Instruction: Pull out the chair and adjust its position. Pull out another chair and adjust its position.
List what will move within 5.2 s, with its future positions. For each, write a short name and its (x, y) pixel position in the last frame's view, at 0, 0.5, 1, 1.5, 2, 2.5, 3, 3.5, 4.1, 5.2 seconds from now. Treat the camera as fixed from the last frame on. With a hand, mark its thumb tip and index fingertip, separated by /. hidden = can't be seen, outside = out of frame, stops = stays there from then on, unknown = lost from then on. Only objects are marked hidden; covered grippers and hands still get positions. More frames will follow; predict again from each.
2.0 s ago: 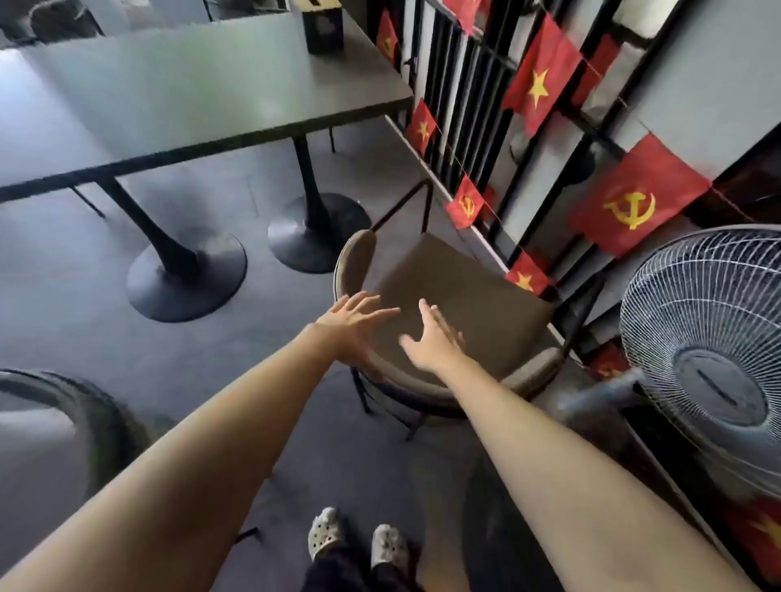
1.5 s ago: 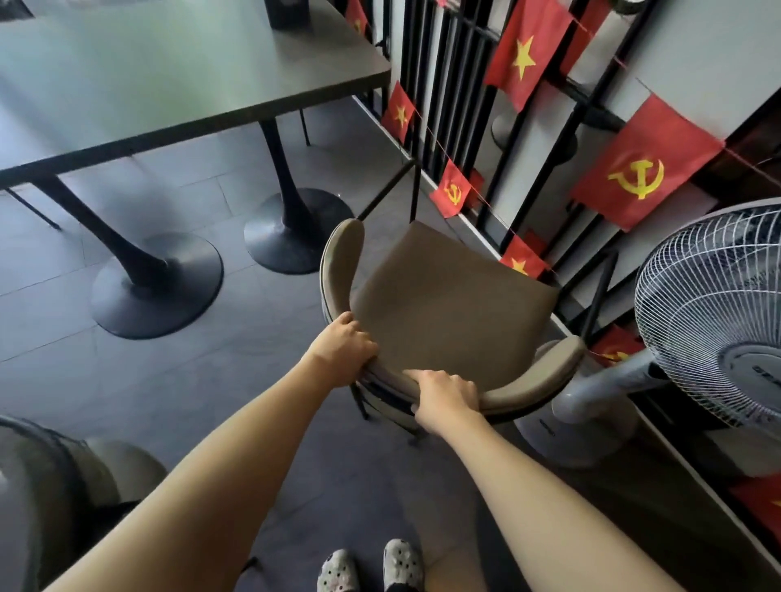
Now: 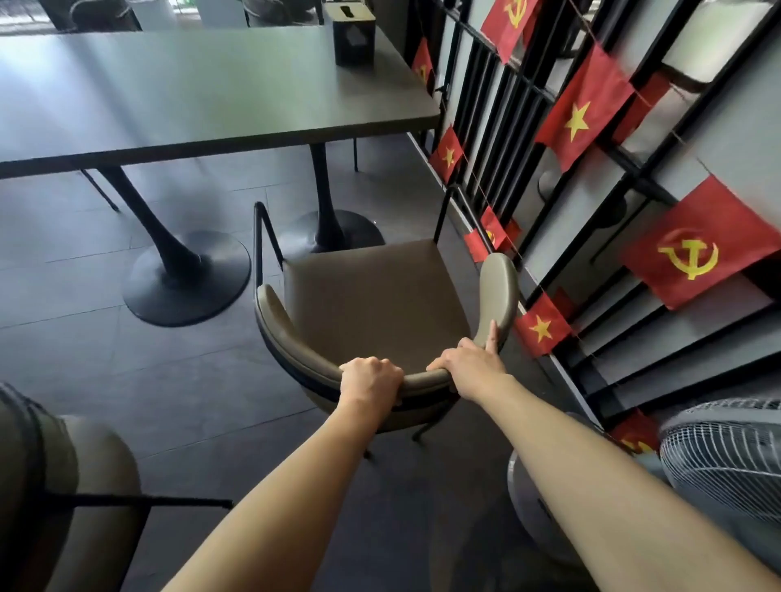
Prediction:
beige padded armchair with black frame: (55, 494) (55, 494) (55, 494) (55, 494) (55, 494) (55, 494) outside outside outside outside
left hand: (382, 381)/(381, 376) (409, 393)/(391, 381) (411, 387)/(392, 377) (410, 393)/(401, 365) (188, 317)/(178, 302) outside outside outside outside outside
right hand: (465, 365)/(424, 364) (489, 359)/(446, 358) (492, 357)/(446, 361) (489, 373)/(443, 358) (260, 308)/(251, 280) outside outside outside outside outside

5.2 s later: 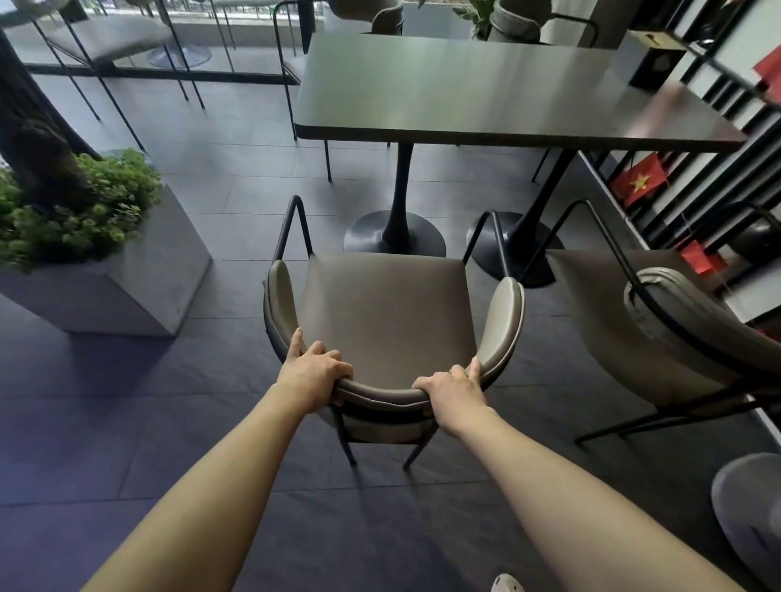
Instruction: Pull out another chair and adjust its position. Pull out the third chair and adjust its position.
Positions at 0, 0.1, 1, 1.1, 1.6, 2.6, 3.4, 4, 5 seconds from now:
beige padded armchair with black frame: (388, 330) (388, 330) (393, 330) (393, 330) outside stops
left hand: (340, 384)/(352, 374) (341, 385)/(352, 373) (355, 389)/(362, 374) (359, 393)/(363, 373) (306, 246)/(304, 241) outside outside outside outside
right hand: (449, 391)/(418, 385) (449, 390)/(418, 384) (456, 396)/(425, 388) (452, 400)/(424, 385) (347, 234)/(352, 217) outside outside outside outside

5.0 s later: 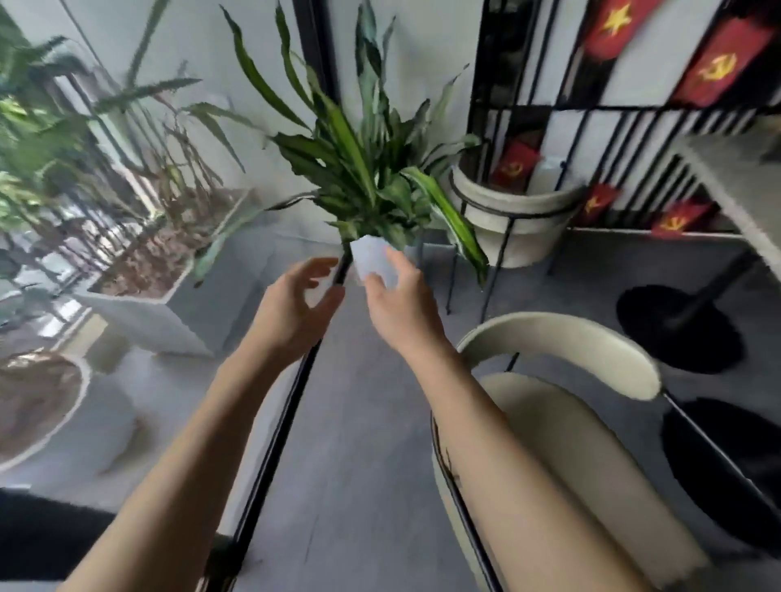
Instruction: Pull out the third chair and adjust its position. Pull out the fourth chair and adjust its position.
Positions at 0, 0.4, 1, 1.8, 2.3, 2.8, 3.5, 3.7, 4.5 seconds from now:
beige padded armchair with black frame: (567, 452) (567, 452) (567, 452) (528, 447) (554, 411) (575, 382) (573, 391) (574, 392) (574, 402)
left hand: (342, 289)/(338, 264) (466, 210)/(481, 190) (576, 269)/(638, 246) (514, 325)/(518, 337) (486, 323)/(504, 318) (494, 326)/(507, 325) (494, 326)/(506, 326) (494, 325)/(508, 325) (557, 225)/(584, 218)
right hand: (373, 268)/(385, 241) (486, 186)/(508, 173) (590, 266)/(632, 285) (464, 345)/(489, 352) (474, 348)/(493, 346) (513, 367)/(520, 361) (507, 369)/(517, 367) (507, 365)/(517, 365) (553, 240)/(586, 237)

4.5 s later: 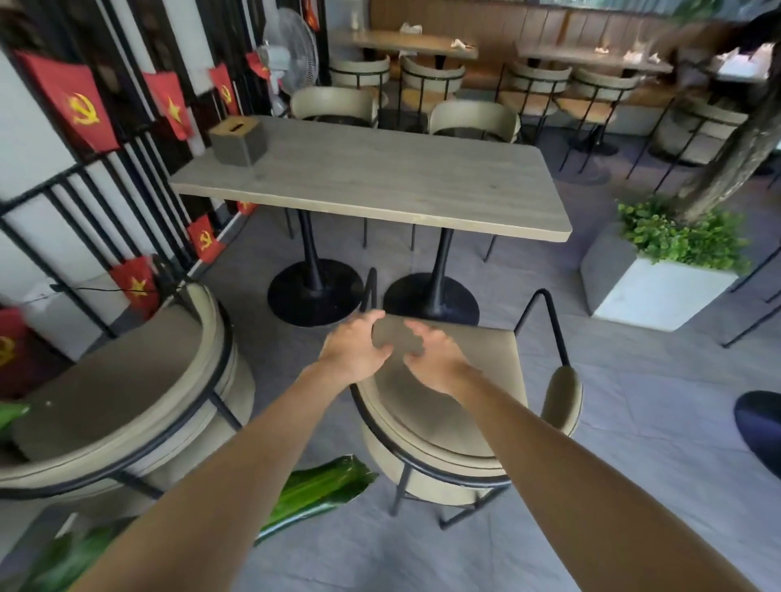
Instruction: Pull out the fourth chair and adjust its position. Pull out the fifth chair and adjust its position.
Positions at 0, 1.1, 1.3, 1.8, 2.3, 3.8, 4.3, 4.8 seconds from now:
beige padded armchair with black frame: (128, 397) (91, 383) (95, 379) (139, 362) (182, 351) (202, 355) (225, 355) (234, 356)
left hand: (392, 342)/(382, 308) (117, 447)/(119, 432) (109, 441)/(113, 425) (84, 423)/(98, 407) (81, 396)/(106, 381) (85, 355)/(73, 326) (105, 354)/(100, 325) (108, 353)/(102, 320)
right hand: (406, 355)/(405, 319) (212, 370)/(198, 364) (215, 363)/(199, 361) (193, 385)/(196, 379) (178, 394)/(188, 382) (218, 374)/(265, 349) (235, 371)/(283, 346) (238, 371)/(284, 346)

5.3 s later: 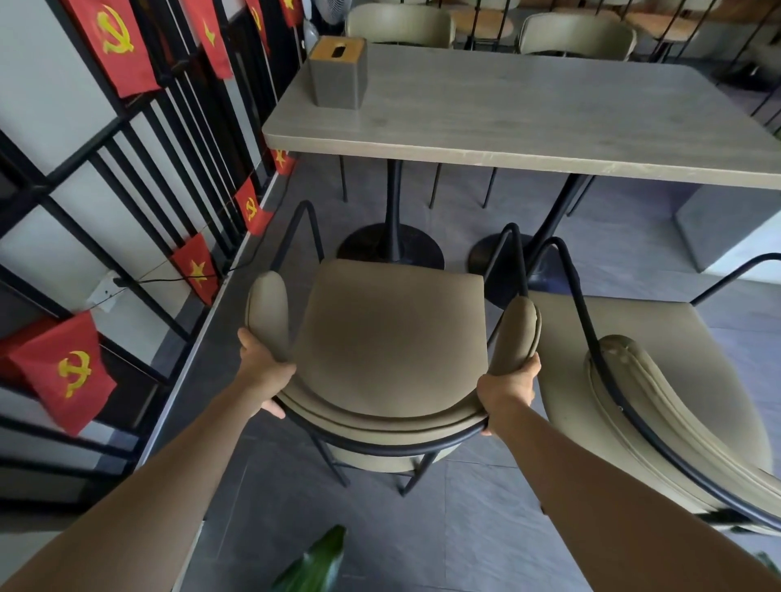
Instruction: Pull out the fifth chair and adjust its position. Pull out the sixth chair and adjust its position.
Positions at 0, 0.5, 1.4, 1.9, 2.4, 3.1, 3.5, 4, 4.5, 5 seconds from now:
beige padded armchair with black frame: (649, 400) (649, 400) (649, 400) (671, 400) (660, 386) (658, 382) (662, 381) (662, 382) (723, 198) (723, 198)
beige padded armchair with black frame: (393, 350) (393, 351) (424, 350) stops
left hand: (291, 373)/(259, 328) (293, 368)/(245, 325) (691, 380)/(623, 345) (673, 415)/(619, 362) (645, 385)/(595, 334) (638, 387)/(592, 332) (644, 385)/(594, 332) (647, 390)/(598, 333) (683, 364)/(625, 315) outside
right hand: (488, 390)/(531, 351) (488, 390)/(538, 351) outside outside outside outside outside outside outside outside

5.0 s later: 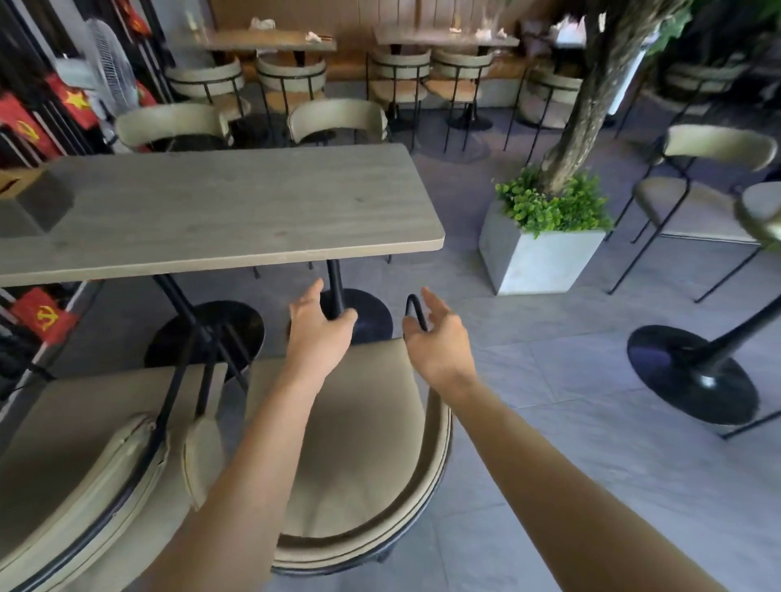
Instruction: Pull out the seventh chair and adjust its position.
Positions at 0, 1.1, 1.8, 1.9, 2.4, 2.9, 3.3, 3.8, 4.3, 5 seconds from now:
beige padded armchair with black frame: (338, 122) (338, 122) (338, 122) (338, 122) (338, 122) (338, 122) (338, 122) (338, 122) (338, 140) (338, 150)
left hand: (349, 305)/(318, 273) (436, 113)/(413, 109) (349, 81)/(331, 79) (347, 80)/(329, 79) (325, 64)/(311, 64) (310, 52)/(304, 54) (320, 51)/(322, 53) (337, 83)/(343, 87) (351, 105)/(367, 102) (361, 112)/(377, 110)
right hand: (409, 315)/(425, 285) (467, 86)/(459, 80) (359, 50)/(349, 53) (352, 47)/(342, 48) (327, 47)/(315, 47) (297, 40)/(284, 42) (297, 44)/(287, 48) (309, 71)/(302, 77) (312, 104)/(293, 104) (309, 115)/(294, 119)

